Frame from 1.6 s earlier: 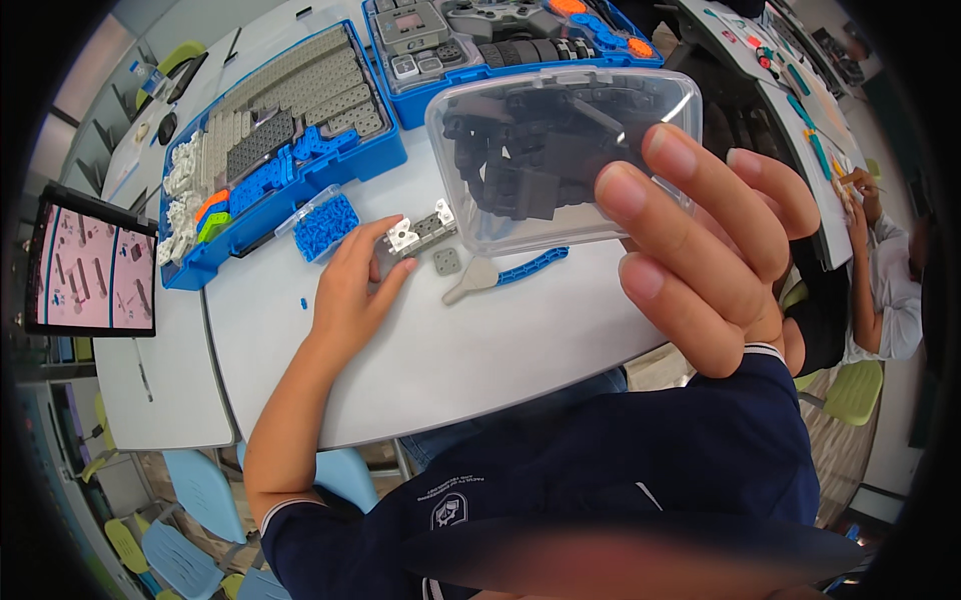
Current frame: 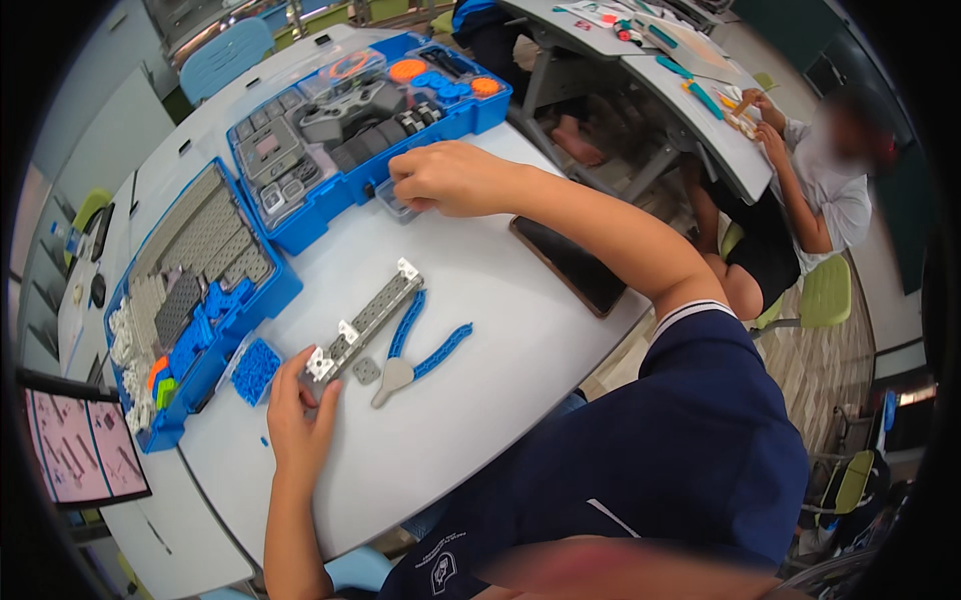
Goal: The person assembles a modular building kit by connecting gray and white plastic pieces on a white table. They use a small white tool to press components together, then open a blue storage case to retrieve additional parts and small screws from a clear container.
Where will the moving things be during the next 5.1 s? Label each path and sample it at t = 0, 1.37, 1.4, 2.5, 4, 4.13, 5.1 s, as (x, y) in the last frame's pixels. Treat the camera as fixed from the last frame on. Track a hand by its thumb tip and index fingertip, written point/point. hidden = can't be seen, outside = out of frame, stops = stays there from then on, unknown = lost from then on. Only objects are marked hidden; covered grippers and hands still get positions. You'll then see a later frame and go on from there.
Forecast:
clear box with orange ring and colorful parts: (345, 69) hidden hidden hidden hidden (371, 63) (454, 103)
right hand: (425, 206)/(420, 202) (332, 95)/(301, 88) (332, 93)/(302, 90) (314, 67)/(309, 64) (369, 63)/(356, 23) (386, 68)/(369, 23) (513, 61)/(415, 105)

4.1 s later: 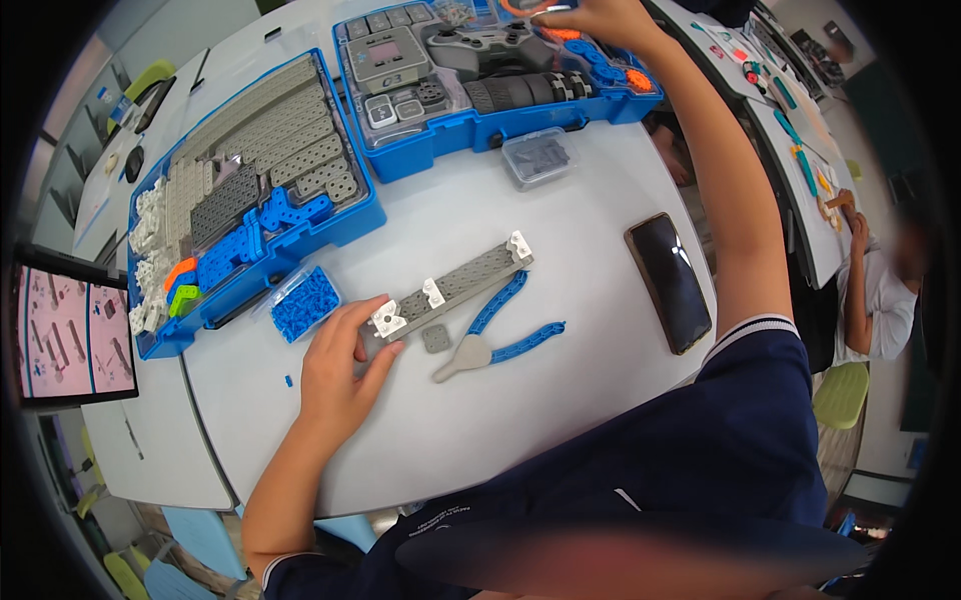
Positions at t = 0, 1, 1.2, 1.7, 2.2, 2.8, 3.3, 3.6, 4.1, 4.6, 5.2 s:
clear box with orange ring and colorful parts: (535, 6) (662, 98) (628, 110) (616, 161) (604, 158) stops
clear box of gray and orange pins: (455, 12) (455, 12) (455, 12) (455, 12) (455, 12) (471, 2) outside (442, 73) (420, 216) stops
right hand: (542, 18)/outside (706, 79)/(599, 75) (656, 119)/(605, 91) (630, 196)/(626, 127) (618, 142)/(615, 89) (431, 7)/(450, 7) outside (445, 65)/(435, 51) (453, 61)/(474, 47) (469, 6)/(494, 4) outside

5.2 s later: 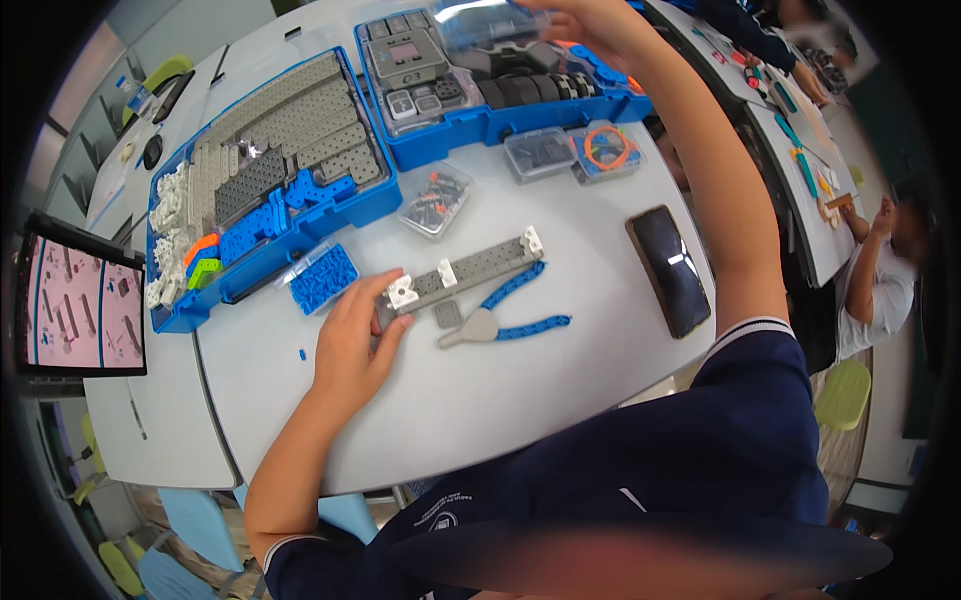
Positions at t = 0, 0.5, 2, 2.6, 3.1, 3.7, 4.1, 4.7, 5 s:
clear box of gray and orange pins: (435, 201) (426, 197) (419, 214) (459, 220) (462, 212) (467, 223) stops
clear box of blue and black parts: (488, 22) (507, 179) (520, 204) (527, 244) stops
gray perforated beam with white brackets: (466, 271) (487, 285) stops
left hand: (404, 322)/(398, 273) (437, 221)/(423, 186) (393, 244)/(403, 179) (429, 253)/(421, 162) (473, 260)/(450, 187) (496, 264)/(461, 221) stops
right hand: (514, 2)/(510, 4) (500, 158)/(514, 119) (517, 198)/(535, 160) (491, 242)/(480, 168) (493, 237)/(472, 184) (505, 231)/(478, 205) (518, 237)/(480, 206) stops

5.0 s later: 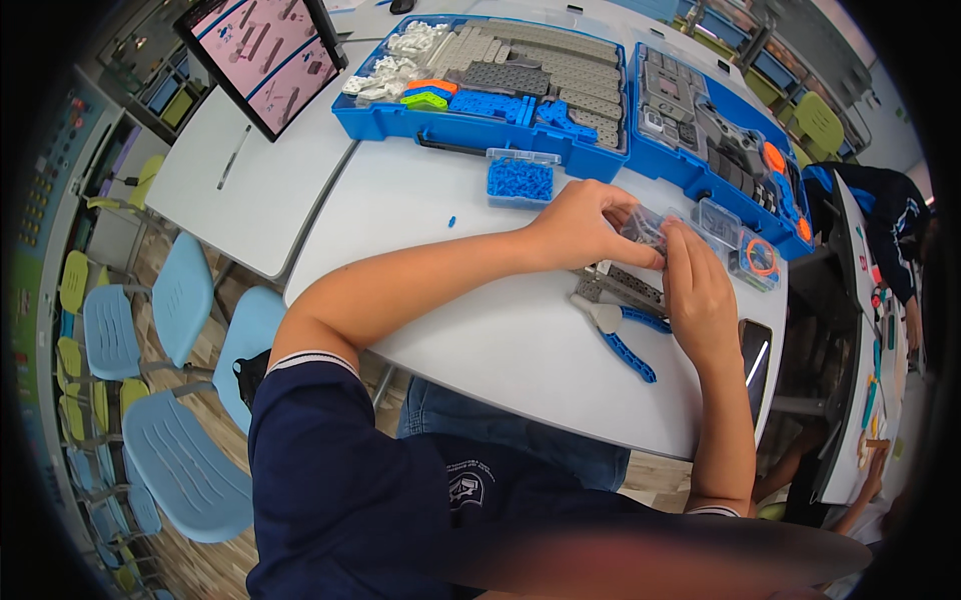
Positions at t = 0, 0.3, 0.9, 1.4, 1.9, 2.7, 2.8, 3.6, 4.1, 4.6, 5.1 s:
clear box of gray and orange pins: (644, 228) (645, 229) (646, 234) (648, 230) (648, 228) (645, 233) (645, 233) (665, 250) (645, 226) (623, 215) (626, 215)
left hand: (653, 269)/(641, 227) (652, 267)/(644, 229) (653, 274)/(646, 238) (651, 270)/(648, 230) (647, 266)/(639, 230) (648, 265)/(640, 235) (652, 268)/(637, 237) (639, 284)/(651, 232) (635, 256)/(624, 187) (613, 239)/(601, 188) (614, 247)/(600, 168)
right hand: (671, 265)/(671, 225) (670, 260)/(670, 224) (672, 260)/(668, 228) (672, 254)/(668, 226) (668, 251)/(666, 220) (669, 273)/(667, 230) (669, 272)/(668, 229) (698, 240)/(699, 196) (702, 222)/(699, 213) (695, 248)/(692, 234) (696, 253)/(689, 233)

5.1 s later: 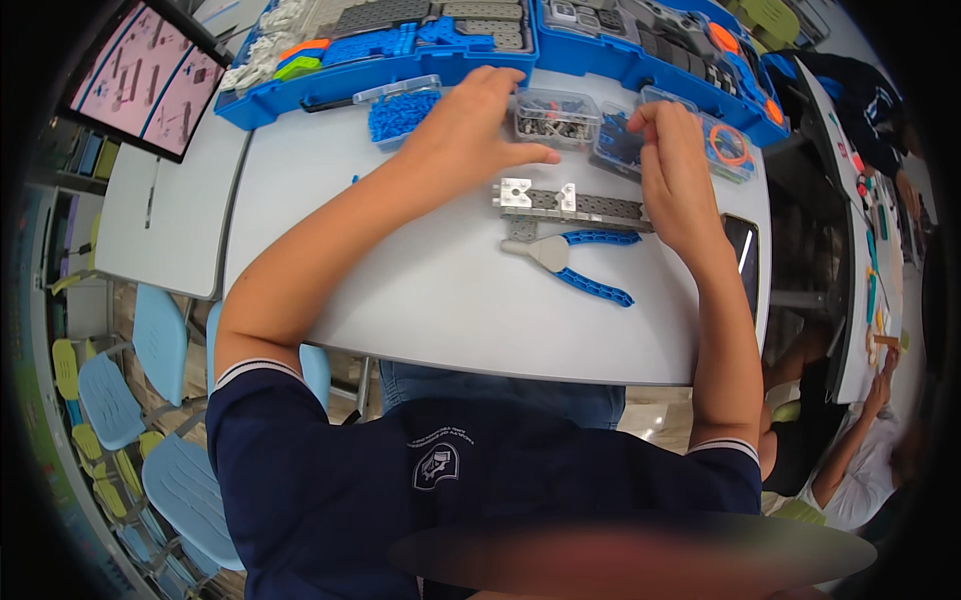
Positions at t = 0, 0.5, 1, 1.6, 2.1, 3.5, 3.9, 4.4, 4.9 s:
clear box of gray and orange pins: (556, 122) (558, 116) (550, 110) (535, 113) (555, 102) (555, 102) (543, 107) (546, 107) (551, 109)
left hand: (551, 160)/(516, 77) (506, 124)/(513, 111) (525, 124)/(515, 116) (530, 125)/(516, 104) (584, 164)/(587, 150) (545, 150)/(562, 119) (509, 122)/(506, 84) (517, 123)/(515, 78) (519, 123)/(512, 74)
right hand: (650, 149)/(637, 128) (619, 150)/(604, 133) (581, 96)/(565, 69) (547, 105)/(544, 95) (630, 141)/(616, 130) (637, 177)/(637, 157) (615, 161)/(620, 151) (565, 96)/(573, 99) (593, 83)/(600, 88)

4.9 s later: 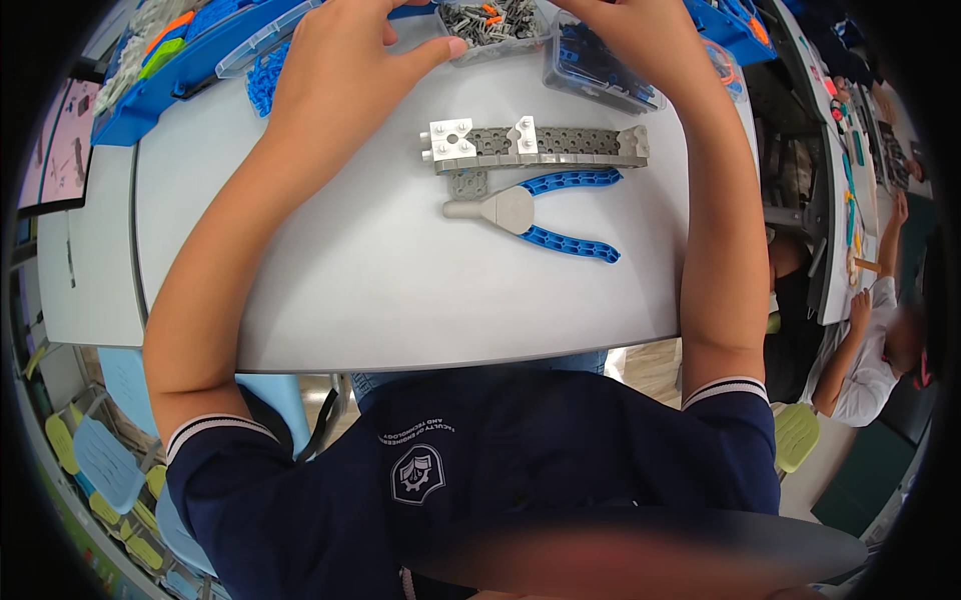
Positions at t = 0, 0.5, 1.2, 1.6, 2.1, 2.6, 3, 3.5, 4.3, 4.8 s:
left hand: (451, 46)/outside (443, 53)/outside (450, 58)/outside (450, 59)/outside (451, 60)/outside (464, 59)/outside (460, 62)/outside (460, 61)/outside (466, 68)/outside (468, 69)/outside
right hand: outside (530, 7)/(535, 11) (527, 2)/(525, 2) (529, 30)/(531, 15) (537, 3)/(546, 3) outside (535, 2)/outside (533, 12)/(538, 13) (566, 20)/(579, 13) (568, 51)/(584, 41)

